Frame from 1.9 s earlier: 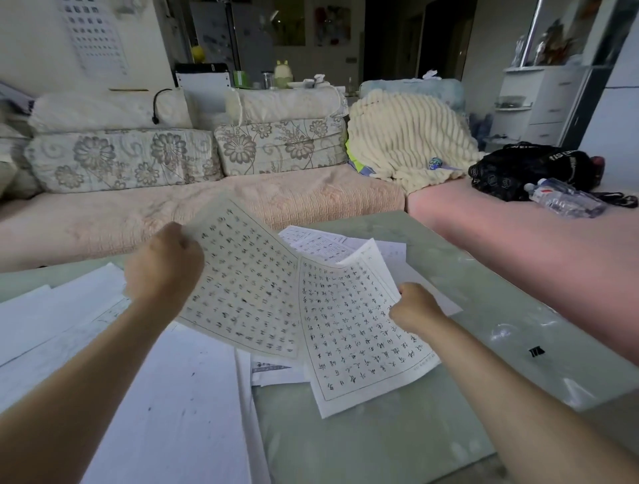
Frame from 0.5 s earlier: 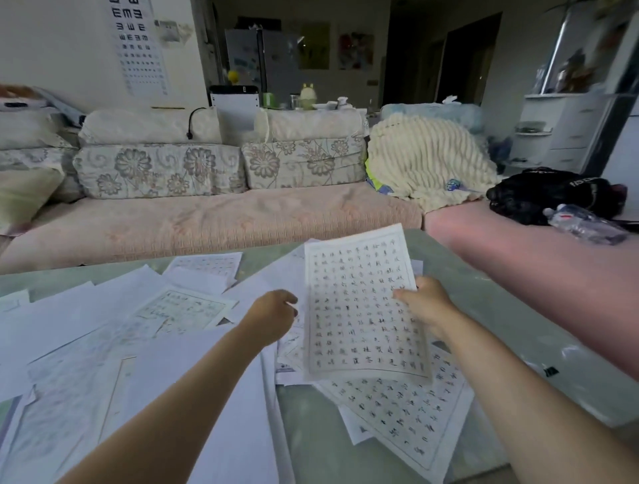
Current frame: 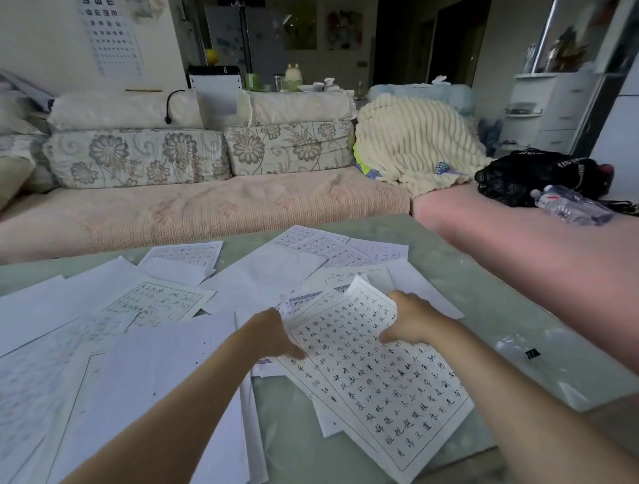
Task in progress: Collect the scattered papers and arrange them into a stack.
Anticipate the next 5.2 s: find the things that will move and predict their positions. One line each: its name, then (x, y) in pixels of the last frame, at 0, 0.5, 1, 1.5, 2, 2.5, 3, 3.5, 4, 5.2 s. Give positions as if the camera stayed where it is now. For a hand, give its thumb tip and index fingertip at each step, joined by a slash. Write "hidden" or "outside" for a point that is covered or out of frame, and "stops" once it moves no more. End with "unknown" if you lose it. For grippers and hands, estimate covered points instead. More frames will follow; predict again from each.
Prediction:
cream calligraphy sheets with black characters: (377, 377) (378, 338) (365, 354) (365, 328) (391, 318) (372, 322) (349, 341) (330, 305) (321, 271) (192, 393)
left hand: (306, 358)/(278, 332) (274, 309)/(266, 294) (305, 315)/(281, 287) (304, 294)/(280, 277) (329, 292)/(323, 271) (315, 295)/(315, 295) (326, 320)/(321, 309) (301, 293)/(294, 270) (284, 268)/(271, 247) (86, 401)/(74, 387)
right hand: (378, 343)/(384, 306) (393, 307)/(409, 302) (376, 315)/(398, 301) (389, 301)/(405, 295) (439, 311)/(449, 301) (411, 314)/(443, 277) (380, 318)/(394, 290) (374, 282)/(378, 261) (359, 274)/(361, 249) (217, 370)/(221, 362)

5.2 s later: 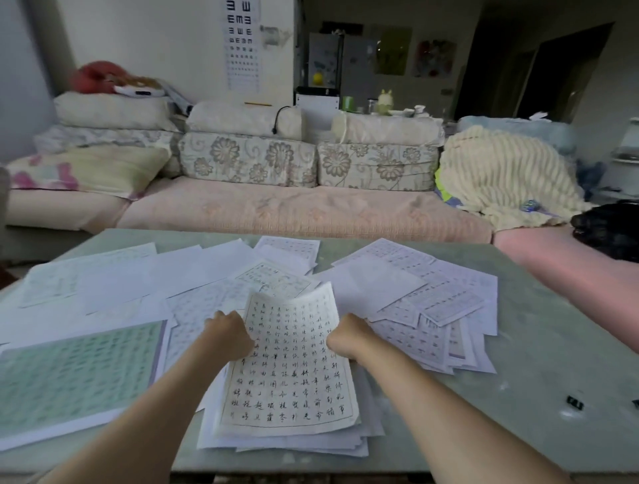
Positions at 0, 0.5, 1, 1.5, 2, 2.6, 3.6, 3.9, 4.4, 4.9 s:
cream calligraphy sheets with black characters: (290, 361) (261, 326) stops
white sheets with blank top page: (367, 284) (367, 284) (367, 284) (392, 272) (432, 303) (436, 313) (438, 323) (438, 324) (441, 328) (439, 306)
left hand: (245, 340)/(233, 328) (274, 310)/(263, 285) (382, 314)/(365, 291) (394, 291)/(391, 301) (417, 300)/(409, 294) (396, 302)/(385, 286) (399, 283)/(396, 275) (402, 297)/(398, 289) (411, 293)/(402, 293) (398, 281)/(398, 272)
right hand: (339, 341)/(337, 337) (362, 313)/(362, 297) (416, 319)/(430, 317) (432, 322)/(429, 321) (474, 302)/(476, 303) (453, 318)/(468, 315) (426, 315)/(426, 297) (417, 317)/(417, 297) (445, 315)/(454, 302) (464, 294)/(495, 273)

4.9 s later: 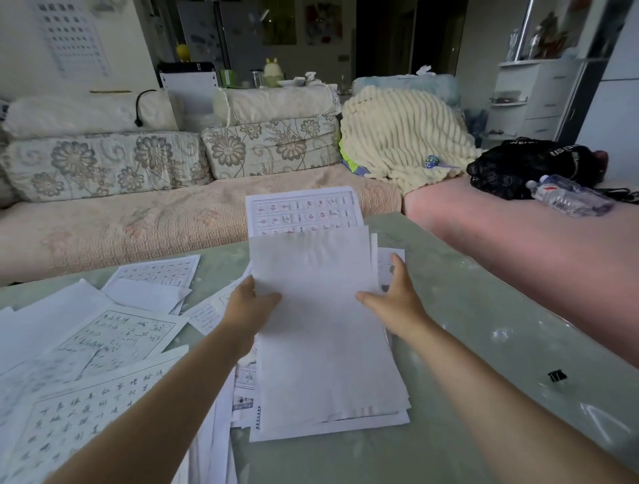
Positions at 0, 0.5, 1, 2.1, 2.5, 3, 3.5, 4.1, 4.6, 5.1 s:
white sheets with blank top page: (324, 324) (303, 258) (307, 293) (128, 415) outside (77, 429) stops
grid worksheets with red marks: (257, 269) (257, 269) (257, 269) (257, 269) (257, 269) (257, 269) (258, 302) (293, 305) (315, 306) (301, 301)
left hand: (277, 297)/(276, 284) (253, 256)/(246, 245) (260, 262)/(227, 242) (39, 392)/(38, 383) (16, 481)/outside (86, 380)/(64, 348) (258, 354)/(253, 311) (264, 340)/(276, 332) (247, 295)/(235, 275) (258, 293)/(238, 289)
right hand: (359, 293)/(391, 256) (361, 260)/(368, 235) (351, 267)/(366, 246) (201, 369)/(195, 356) (164, 432)/(188, 407) (201, 369)/(213, 335) (285, 335)/(301, 336) (349, 310)/(347, 306) (346, 313)/(372, 275) (300, 324)/(308, 294)

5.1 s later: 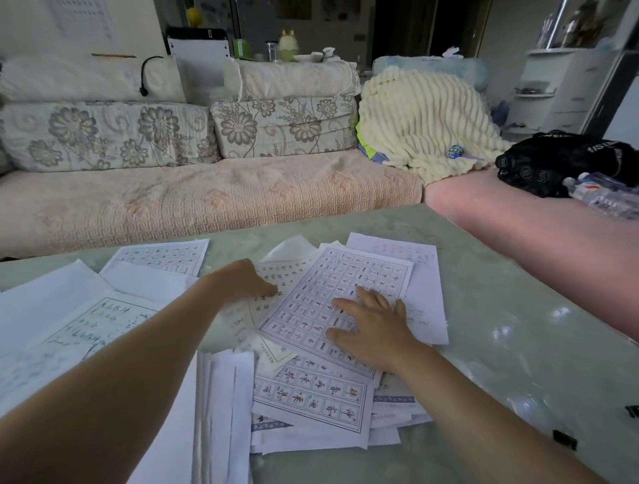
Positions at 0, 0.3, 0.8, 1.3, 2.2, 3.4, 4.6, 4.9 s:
grid worksheets with red marks: (334, 304) (338, 301) (356, 299) (320, 312) (388, 354) (303, 368) (308, 406) (308, 406)
left hand: (276, 288)/(253, 282) (263, 276)/(256, 271) (265, 322)/(267, 316) (277, 313)/(274, 300) (287, 306)/(258, 295) (251, 318)/(253, 305) (362, 317)/(338, 274) (362, 316)/(339, 281)
right hand: (327, 328)/(334, 293) (334, 325)/(342, 292) (334, 324)/(343, 291) (343, 320)/(346, 289) (428, 318)/(423, 299) (374, 325)/(362, 307) (402, 308)/(409, 288) (402, 295)/(407, 290)

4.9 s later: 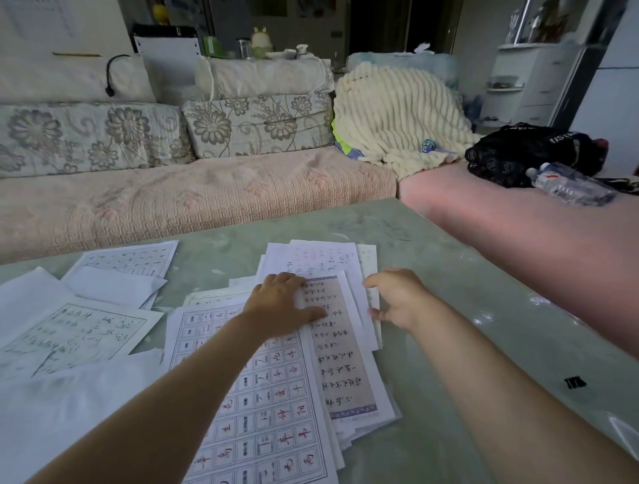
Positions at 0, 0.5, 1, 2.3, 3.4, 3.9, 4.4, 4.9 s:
sheets with green handwriting: (367, 274) (342, 267) (366, 262) (202, 309) outside outside (10, 399) (15, 353)
left hand: (325, 309)/(305, 276) (325, 308)/(305, 274) (314, 326)/(295, 290) (152, 319)/(149, 312) outside outside outside outside
right hand: (364, 287)/(370, 281) (341, 303)/(345, 292) (390, 290)/(391, 286) (301, 301)/(304, 269) (165, 369)/(176, 354) (186, 325)/(182, 338) (146, 358)/(175, 329) (172, 283)/(168, 246)

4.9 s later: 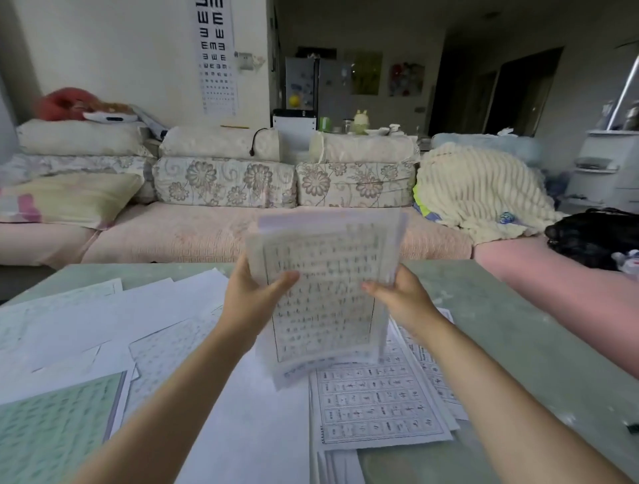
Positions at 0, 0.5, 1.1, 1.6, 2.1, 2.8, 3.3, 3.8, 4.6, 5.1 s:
grid worksheets with red marks: (374, 394) (374, 394) (374, 394) (374, 394) (368, 380) (412, 348) (455, 375) (449, 367) (423, 341) (445, 311)
sheets with green handwriting: (324, 294) (333, 306) (279, 366) (235, 420) (246, 383) stops
left hand: (298, 273)/(282, 254) (298, 287)/(288, 271) (239, 326)/(240, 315) (216, 379)/(194, 359) (349, 391)/(339, 351) (356, 342)/(324, 322) (364, 335)/(350, 324) (385, 334)/(371, 334) (373, 318)/(363, 300) (389, 286)/(367, 264)
right hand: (362, 283)/(362, 264) (368, 308)/(369, 284) (329, 353)/(332, 329) (300, 379)/(297, 379) (398, 359)/(414, 352) (424, 338)/(423, 322) (468, 363)/(483, 353) (422, 359)/(430, 333) (433, 331)/(434, 313) (450, 300)/(460, 276)

